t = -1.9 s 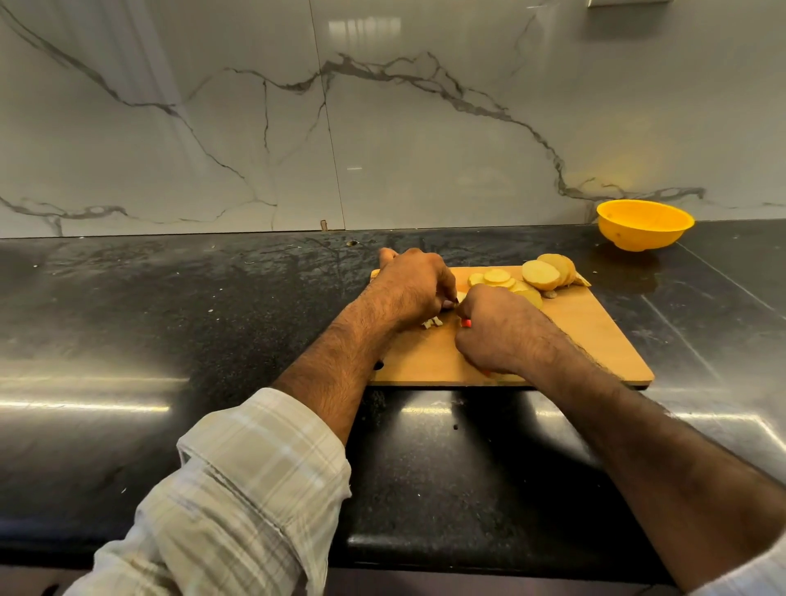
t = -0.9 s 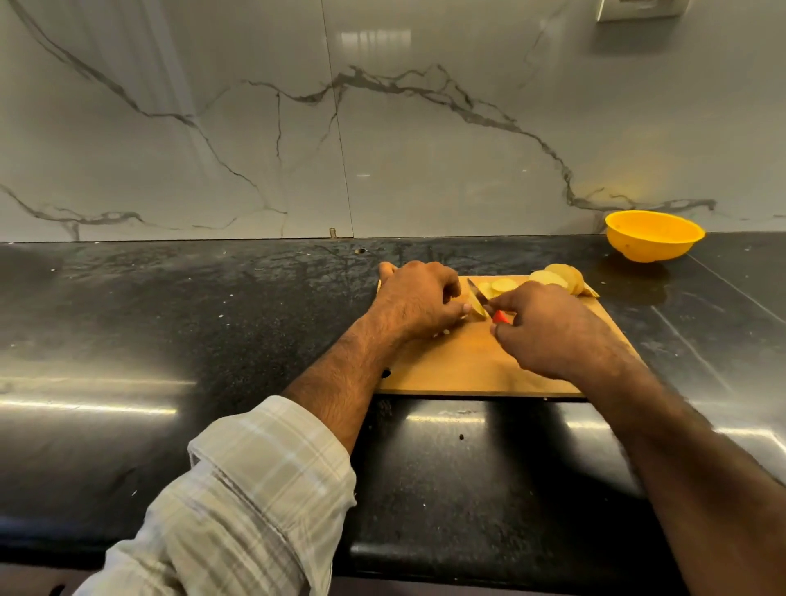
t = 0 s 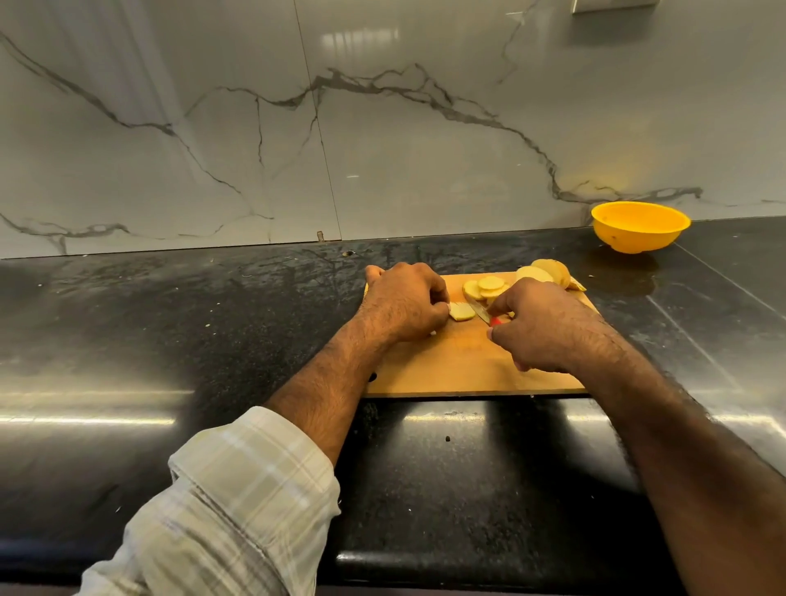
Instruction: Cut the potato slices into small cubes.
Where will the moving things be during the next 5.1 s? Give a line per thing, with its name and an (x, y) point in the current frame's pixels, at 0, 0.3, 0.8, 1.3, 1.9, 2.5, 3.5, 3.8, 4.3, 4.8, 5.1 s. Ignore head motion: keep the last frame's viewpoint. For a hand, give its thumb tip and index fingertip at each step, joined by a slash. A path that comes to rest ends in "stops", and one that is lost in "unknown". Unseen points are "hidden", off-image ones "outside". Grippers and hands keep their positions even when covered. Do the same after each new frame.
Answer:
red-handled knife: (489, 317) (491, 317) (493, 318) (492, 317) (493, 318) (489, 318) (484, 315) (478, 325) (479, 324) (469, 324) (470, 327)
left hand: (446, 300)/(442, 302) (471, 306)/(457, 300) (432, 305)/(438, 292) (443, 294)/(446, 291) (479, 302)/(450, 299) (452, 299)/(442, 293) (456, 310)/(450, 301) stops
right hand: (495, 327)/(486, 302) (499, 326)/(489, 303) (497, 327)/(487, 306) (496, 327)/(486, 306) (494, 325)/(482, 307) (486, 328)/(482, 304) (482, 326)/(479, 297) (478, 343)/(475, 315) (477, 339)/(473, 316) (467, 338)/(464, 317) (469, 339)/(467, 319)

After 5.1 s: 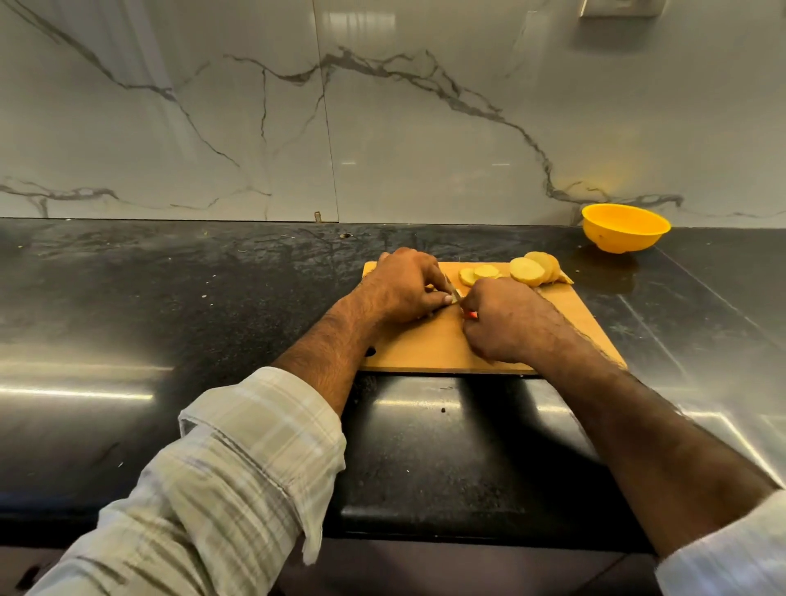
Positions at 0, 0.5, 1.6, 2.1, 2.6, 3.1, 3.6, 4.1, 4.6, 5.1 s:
red-handled knife: (467, 310) (466, 313) (452, 306) (470, 323) (442, 304) (482, 311) (472, 302) (460, 301) (526, 272) (526, 267)
pale potato slice: (453, 296) (450, 296) (446, 292) (447, 294) (440, 289) (442, 293) (442, 293) (436, 294) hidden hidden
round potato slice: hidden hidden hidden hidden hidden hidden hidden hidden (514, 319) (497, 314)
left hand: (451, 299)/(450, 296) (445, 297)/(442, 296) (437, 296)/(441, 296) (434, 293)/(431, 294) (432, 294)/(432, 296) (431, 279)/(428, 279) (412, 261)/(407, 267) (411, 270)/(407, 265) (486, 296)/(474, 296) (507, 314)/(482, 304)
right hand: (465, 321)/(463, 303) (465, 325)/(461, 312) (451, 317)/(455, 303) (472, 338)/(468, 317) (441, 317)/(445, 304) (481, 320)/(480, 302) (469, 308)/(470, 288) (465, 304)/(466, 288) (526, 274)/(534, 266) (528, 269)/(535, 263)

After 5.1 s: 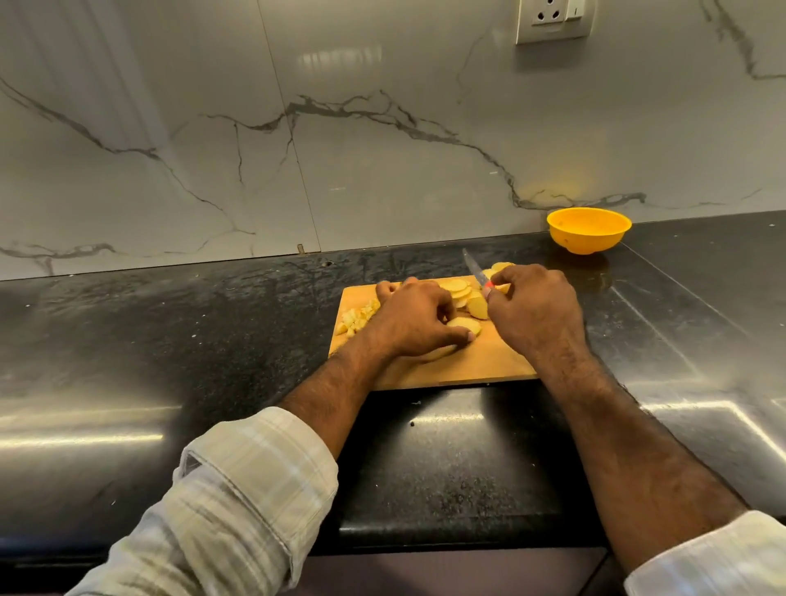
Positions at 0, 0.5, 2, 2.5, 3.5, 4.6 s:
red-handled knife: (484, 280) (456, 317) (446, 326) (435, 320) (433, 323) (421, 326)
round potato slice: (464, 327) (437, 318) (425, 316) stops
left hand: (473, 326)/(450, 318) (448, 319)/(436, 314) (433, 314)/(427, 308) (428, 316)/(430, 311) (423, 316)/(424, 313) (415, 316)/(417, 312)
right hand: (485, 282)/(493, 275) (460, 320)/(465, 310) (449, 338)/(446, 317) (437, 348)/(437, 327) (434, 335)/(435, 329) (425, 346)/(424, 329)

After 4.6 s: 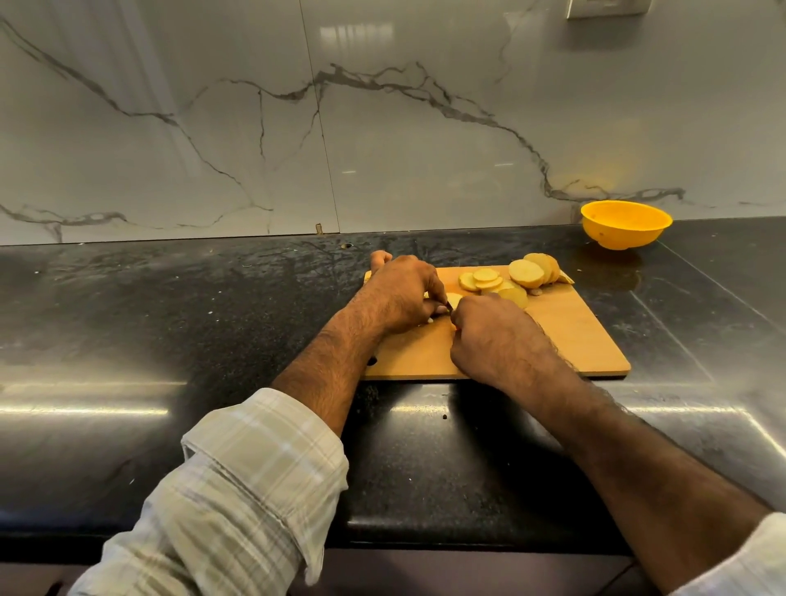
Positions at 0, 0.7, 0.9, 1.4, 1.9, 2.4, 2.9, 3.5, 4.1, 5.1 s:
red-handled knife: (452, 315) (453, 318) (459, 318) (447, 310) (490, 303) (494, 307) (492, 308) (492, 307) (489, 313) (486, 312)
left hand: (443, 304)/(445, 300) (438, 304)/(437, 301) (438, 305)/(437, 301) (437, 303)/(437, 302) (476, 305)/(442, 304) (451, 302)/(438, 293) (439, 299)/(435, 297) (467, 300)/(442, 290) (461, 298)/(455, 284) (460, 302)/(452, 285)
right hand: (456, 336)/(455, 318) (455, 339)/(454, 319) (460, 335)/(457, 314) (454, 341)/(452, 320) (491, 312)/(490, 289) (497, 317)/(494, 294) (493, 320)/(490, 295) (493, 320)/(489, 296) (490, 330)/(486, 301) (488, 328)/(483, 299)

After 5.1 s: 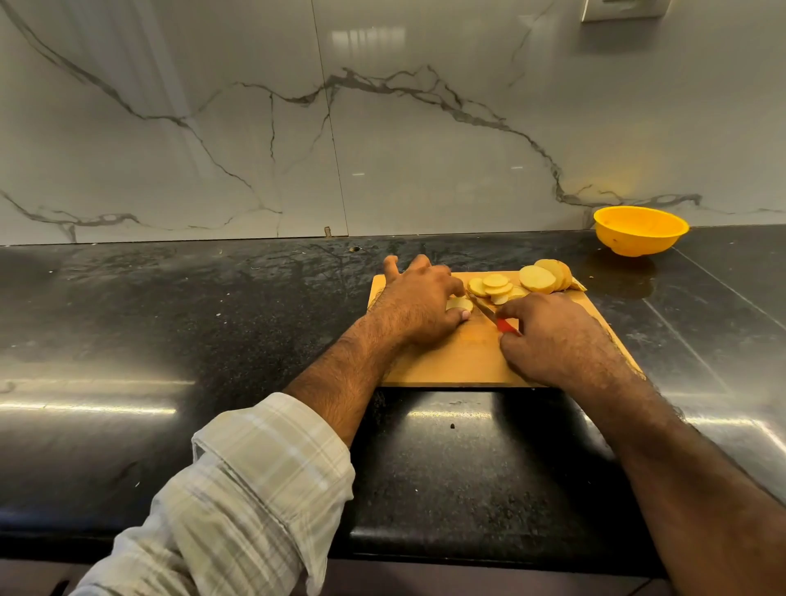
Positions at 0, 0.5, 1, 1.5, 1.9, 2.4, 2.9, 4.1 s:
red-handled knife: (496, 320) (490, 321) (481, 316) (481, 323) (477, 323) (474, 317) (466, 322) (461, 324)
left hand: (469, 309)/(461, 291) (467, 308)/(459, 297) (466, 308)/(464, 303) (467, 307)/(465, 304) (460, 308)/(460, 304) (458, 308)/(458, 306) (451, 310)/(454, 308) (444, 307)/(441, 308)
right hand: (498, 335)/(493, 305) (491, 335)/(487, 307) (482, 329)/(482, 313) (481, 334)/(478, 313) (476, 336)/(473, 318) (475, 326)/(474, 316) (462, 337)/(465, 315) (463, 335)/(462, 318)

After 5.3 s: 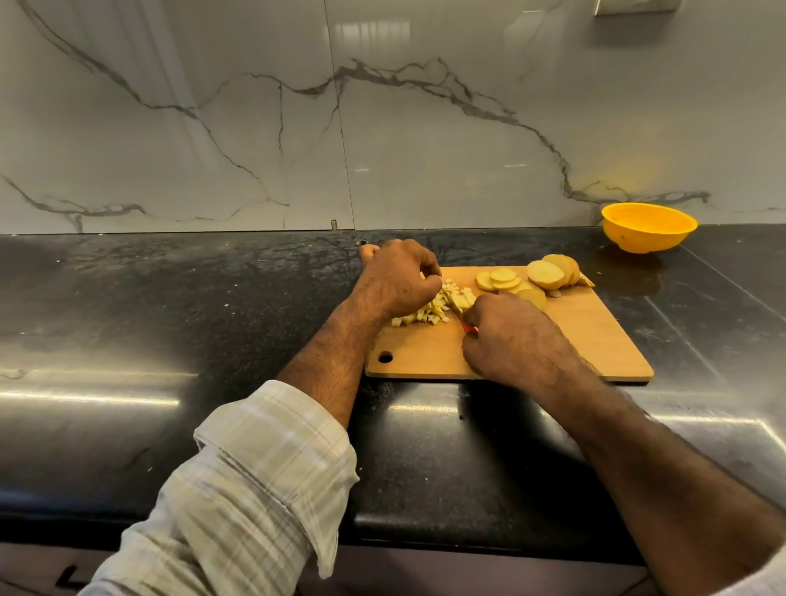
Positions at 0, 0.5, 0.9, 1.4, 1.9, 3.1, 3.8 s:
red-handled knife: (463, 320) (484, 319) (485, 317) (471, 305) (464, 293) (540, 271) (511, 302)
thin round potato slice: (504, 274) (504, 274) (504, 274) (504, 274) (504, 274) (502, 272) (455, 249)
left hand: (436, 275)/(437, 279) (421, 263)/(408, 271) (413, 262)/(385, 265) (421, 253)/(401, 275) (421, 253)/(403, 271) (490, 293)/(494, 258) (447, 255)/(442, 246)
right hand: (464, 333)/(465, 316) (488, 327)/(485, 302) (490, 321)/(486, 299) (473, 308)/(477, 292) (471, 293)/(475, 281) (549, 270)/(555, 277) (518, 302)/(526, 302)

